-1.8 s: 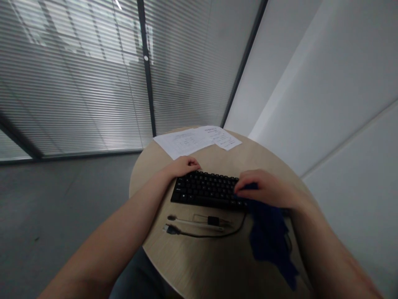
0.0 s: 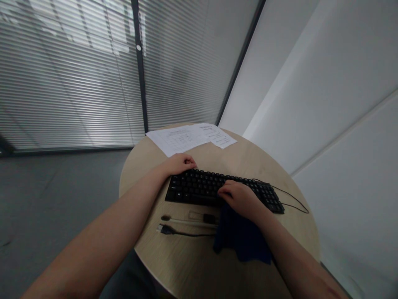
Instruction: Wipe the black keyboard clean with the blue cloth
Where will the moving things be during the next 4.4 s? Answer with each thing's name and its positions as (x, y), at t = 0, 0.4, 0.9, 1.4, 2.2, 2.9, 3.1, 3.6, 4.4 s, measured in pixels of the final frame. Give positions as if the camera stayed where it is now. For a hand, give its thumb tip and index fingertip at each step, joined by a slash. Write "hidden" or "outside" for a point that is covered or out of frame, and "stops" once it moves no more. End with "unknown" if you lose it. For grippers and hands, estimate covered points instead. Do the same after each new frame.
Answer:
blue cloth: (241, 236) (241, 235) (246, 237) (246, 240) (251, 242) (250, 235) (249, 234) (252, 232) (255, 228)
right hand: (221, 194)/(218, 196) (222, 194)/(219, 197) (227, 195)/(223, 198) (227, 198)/(223, 201) (228, 198)/(224, 201) (232, 193)/(229, 195) (231, 197)/(226, 198) (238, 192)/(234, 194) (245, 191)/(242, 192)

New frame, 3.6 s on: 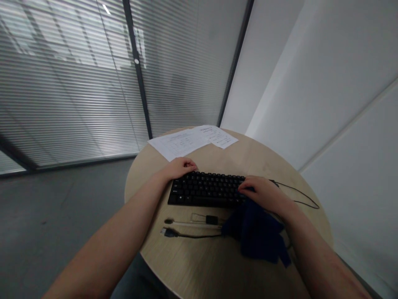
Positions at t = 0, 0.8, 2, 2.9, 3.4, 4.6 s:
blue cloth: (257, 231) (260, 227) (260, 229) (291, 221) (277, 227) (275, 225)
right hand: (240, 191)/(237, 193) (248, 189)/(245, 191) (248, 194)/(244, 196) (302, 176)/(298, 175) (263, 195)/(260, 196) (275, 196)/(270, 195)

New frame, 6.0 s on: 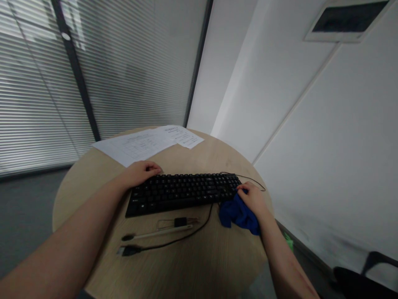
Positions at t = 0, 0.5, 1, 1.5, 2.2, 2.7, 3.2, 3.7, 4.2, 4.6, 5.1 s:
left hand: (161, 171)/(160, 173) (160, 171)/(160, 173) (160, 171)/(160, 173) (163, 172)/(161, 175) (164, 174)/(153, 180) (163, 175)/(154, 180) (165, 174)/(154, 179) (164, 174)/(154, 179) (164, 174)/(159, 178) stops
right hand: (239, 190)/(236, 190) (244, 189)/(240, 188) (245, 188)/(243, 189) (246, 189)/(243, 188) (246, 190)/(243, 190) (246, 190)/(244, 189) (244, 185)/(243, 178) (247, 188)/(246, 182) (242, 188)/(242, 182) (243, 188)/(242, 178) (242, 189)/(241, 179)

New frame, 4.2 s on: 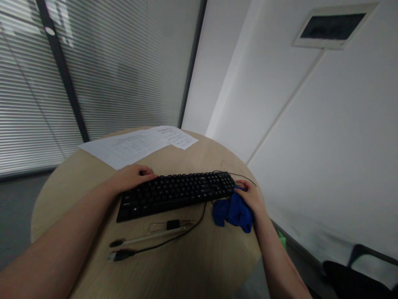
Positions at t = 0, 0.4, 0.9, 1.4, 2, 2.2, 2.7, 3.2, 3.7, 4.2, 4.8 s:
left hand: (157, 176)/(151, 181) (157, 176)/(153, 179) (157, 176)/(154, 179) (156, 176)/(154, 179) (161, 180)/(161, 178) (161, 180)/(161, 178) (161, 180)/(160, 178) (159, 179)/(159, 178) (161, 179)/(162, 179) (163, 181)/(165, 176) (165, 182)/(165, 178)
right hand: (236, 188)/(236, 182) (237, 188)/(236, 179) (236, 189)/(235, 179) (238, 187)/(237, 184) (234, 190)/(233, 181) (233, 190)/(234, 179) (235, 189)/(236, 178) (236, 191)/(233, 188) (228, 191)/(227, 188) (227, 191)/(225, 191) (226, 190)/(224, 190)

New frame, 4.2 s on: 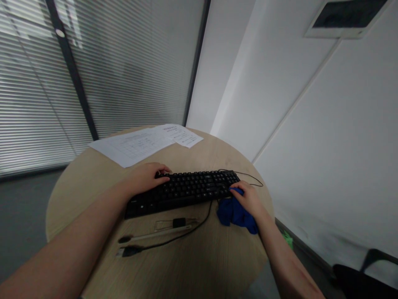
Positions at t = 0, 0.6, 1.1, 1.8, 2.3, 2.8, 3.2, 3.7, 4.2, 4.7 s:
right hand: (232, 190)/(231, 189) (232, 189)/(230, 189) (231, 188)/(229, 188) (229, 191)/(226, 191) (229, 190)/(227, 191) (225, 193)/(223, 194) (230, 194)/(227, 195) (229, 196)/(226, 195) (245, 189)/(246, 189) (242, 183)/(243, 183)

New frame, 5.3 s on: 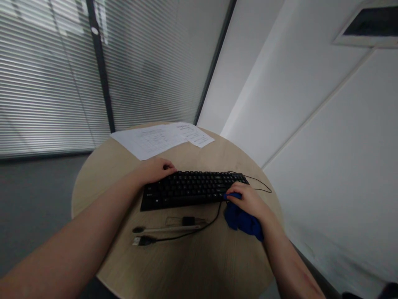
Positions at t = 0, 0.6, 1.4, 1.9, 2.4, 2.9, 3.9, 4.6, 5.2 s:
blue cloth: (242, 218) (241, 218) (238, 216) (236, 218) (236, 216) (239, 219) (234, 216) (234, 219) (234, 221)
right hand: (226, 195)/(225, 195) (228, 192)/(227, 192) (227, 193)/(226, 193) (222, 195)/(221, 194) (222, 193)/(222, 192) (224, 198)/(225, 197) (221, 191)/(225, 188) (221, 196)/(219, 197) (220, 196)/(217, 197)

